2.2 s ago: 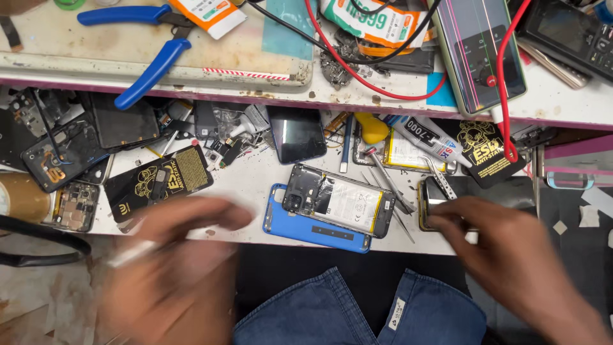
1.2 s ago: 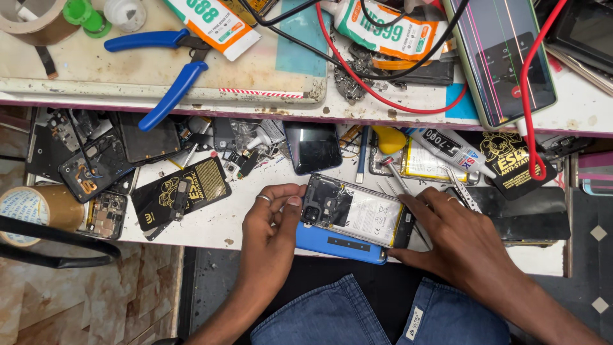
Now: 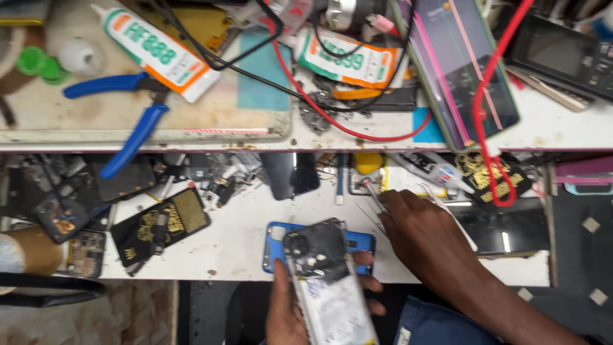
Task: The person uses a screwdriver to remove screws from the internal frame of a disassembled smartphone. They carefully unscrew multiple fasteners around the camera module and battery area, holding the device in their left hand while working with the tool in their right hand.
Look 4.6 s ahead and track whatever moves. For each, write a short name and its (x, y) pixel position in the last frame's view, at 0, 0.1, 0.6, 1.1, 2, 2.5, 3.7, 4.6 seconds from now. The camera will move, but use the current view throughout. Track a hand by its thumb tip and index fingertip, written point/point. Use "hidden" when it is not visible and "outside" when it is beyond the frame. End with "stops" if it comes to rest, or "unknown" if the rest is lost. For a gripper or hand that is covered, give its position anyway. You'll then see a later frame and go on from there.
opened smartphone with exposed battery: (328, 286) (338, 287) (270, 285) (277, 298) (291, 293) (295, 295) (317, 299) (344, 305)
silver screwdriver with red cap: (377, 198) (384, 201) (443, 225) (418, 245) (395, 231) hidden (423, 270) (440, 263)
left hand: (274, 264)/(341, 239) (284, 265)/(349, 241) (220, 258)/(277, 233) (230, 267)/(282, 244) (247, 264)/(301, 242) (254, 262)/(308, 238) (312, 272)/(336, 245) (359, 286)/(347, 252)
right hand: (383, 220)/(389, 204) (390, 220)/(391, 197) (430, 233)/(435, 225) (407, 251)/(428, 233) (387, 235)/(409, 222) (373, 243)/(369, 234) (391, 272)/(393, 268) (411, 273)/(410, 267)

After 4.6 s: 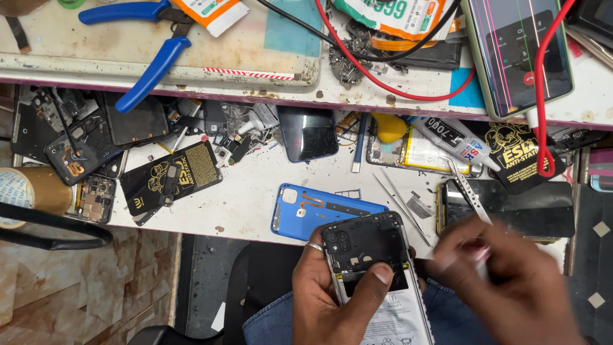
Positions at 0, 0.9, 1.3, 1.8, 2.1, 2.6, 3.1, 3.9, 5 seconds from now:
silver screwdriver with red cap: (476, 257) (443, 279) (441, 275) (425, 284) (423, 292) (438, 278) (586, 264) (516, 297) (520, 273)
left hand: (387, 270)/(376, 234) (399, 267)/(360, 232) (397, 268)/(359, 233) (389, 267)/(351, 229) (390, 267)/(353, 235) (388, 269)/(348, 229) (389, 270)/(364, 221) (391, 268)/(365, 220) (390, 263)/(359, 216)
right hand: (441, 263)/(441, 258) (415, 288)/(431, 279) (417, 282)/(432, 268) (411, 296)/(415, 276) (406, 291)/(408, 273) (419, 285)/(422, 278) (524, 260)/(514, 258) (522, 279)/(515, 269) (506, 275)/(564, 238)

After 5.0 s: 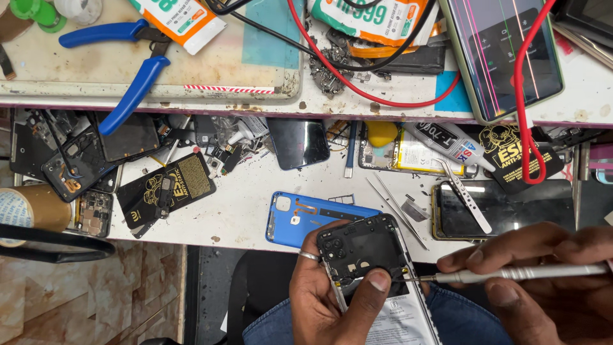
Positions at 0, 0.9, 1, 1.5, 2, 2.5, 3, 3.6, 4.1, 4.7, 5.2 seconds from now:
opened smartphone with exposed battery: (375, 287) (377, 287) (377, 287) (376, 287) (380, 289) (387, 288) (387, 288) (379, 282) (367, 289) (327, 306) (326, 306)
silver screwdriver with red cap: (512, 274) (509, 283) (509, 281) (509, 283) (487, 254) (516, 296) (508, 302) (443, 290) (415, 282) (423, 224) (396, 218)
left hand: (382, 270)/(351, 222) (383, 269)/(352, 226) (384, 270)/(353, 229) (381, 270)/(348, 225) (382, 277)/(347, 227) (387, 287)/(363, 237) (391, 283)/(364, 237) (379, 279)/(356, 232) (364, 287)/(348, 236) (327, 295)/(312, 256) (326, 286)/(314, 255)
right hand: (499, 277)/(554, 238) (491, 273)/(550, 249) (494, 272)/(554, 245) (490, 273)/(550, 250) (491, 260)/(524, 221) (509, 282)/(559, 255) (490, 289)/(547, 280) (468, 307)/(453, 271) (416, 299)/(428, 282) (421, 231)/(436, 218) (386, 224)/(389, 216)

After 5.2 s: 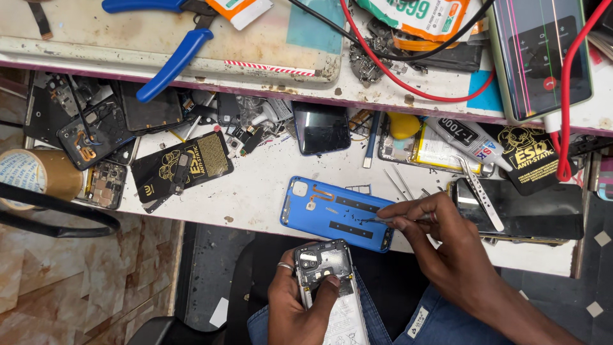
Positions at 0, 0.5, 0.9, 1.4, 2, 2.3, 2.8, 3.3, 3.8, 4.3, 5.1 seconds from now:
opened smartphone with exposed battery: (332, 299) (334, 297) (340, 297) (357, 291) (371, 286) (372, 287) (373, 282) (374, 284) (377, 290) (378, 286) (375, 282)
silver screwdriver with red cap: (414, 219) (414, 217) (420, 210) (442, 234) (426, 251) (427, 250) (435, 295) (413, 297) (414, 298) (410, 292) (408, 300)
left hand: (334, 280)/(324, 247) (336, 280)/(326, 247) (340, 275)/(331, 246) (359, 273)/(342, 234) (369, 279)/(351, 233) (369, 279)/(351, 233) (362, 282)/(349, 228) (359, 276)/(355, 235) (363, 278)/(358, 237) (367, 279)/(367, 239) (360, 277)/(361, 237)
right hand: (403, 224)/(408, 216) (416, 218)/(426, 213) (418, 209)/(426, 204) (446, 228)/(452, 210) (441, 247)/(447, 221) (439, 247)/(447, 222) (438, 284)/(454, 270) (442, 319)/(423, 319) (462, 337)/(442, 319) (457, 317)/(442, 317) (422, 319)/(419, 315)

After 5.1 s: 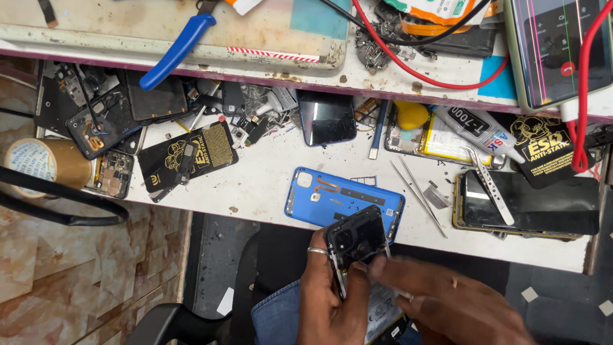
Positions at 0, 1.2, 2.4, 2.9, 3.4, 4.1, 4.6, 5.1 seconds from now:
opened smartphone with exposed battery: (370, 273) (327, 297) (338, 291) (376, 282) (377, 282) (381, 283) (386, 288) (385, 289)
silver screwdriver with red cap: (402, 290) (412, 216) (417, 211) (419, 244) (419, 244) (440, 250) stops
left hand: (355, 268)/(356, 228) (314, 283)/(315, 252) (329, 262)/(327, 238) (371, 280)/(364, 230) (370, 283)/(373, 233) (361, 274)/(375, 238) (373, 284)/(385, 237) (379, 285)/(388, 241)
right hand: (416, 310)/(413, 306) (413, 224)/(424, 217) (424, 204)/(433, 194) (435, 228)/(428, 213) (436, 229)/(428, 213) (456, 237)/(466, 220) (458, 240)/(472, 218) (456, 238)/(465, 216)

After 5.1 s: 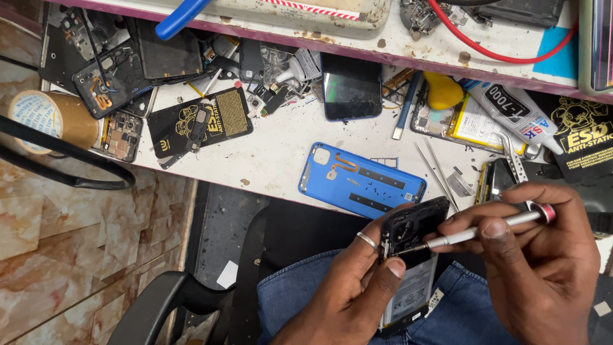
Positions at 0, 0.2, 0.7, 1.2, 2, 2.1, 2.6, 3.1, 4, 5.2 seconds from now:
opened smartphone with exposed battery: (410, 266) (410, 267) (410, 268) (415, 269) (409, 282) (409, 280) (412, 280) (410, 273) (399, 267) (392, 272)
silver screwdriver with red cap: (476, 232) (473, 233) (476, 234) (489, 249) (483, 232) (485, 233) (486, 242) (484, 244) (457, 277) (455, 255)
left hand: (404, 262)/(415, 218) (403, 263)/(413, 218) (404, 263)/(413, 219) (408, 281)/(422, 234) (410, 279)/(425, 235) (408, 273)/(422, 231) (403, 273)/(413, 227) (401, 271)/(405, 218) (396, 266)/(396, 213) (382, 252)/(390, 215)
right hand: (493, 219)/(506, 197) (487, 220)/(501, 196) (492, 219)/(504, 195) (495, 240)/(526, 205) (481, 231)/(508, 183) (483, 234)/(517, 185) (490, 239)/(524, 196) (489, 240)/(525, 203) (441, 311)/(495, 272) (444, 263)/(469, 243)

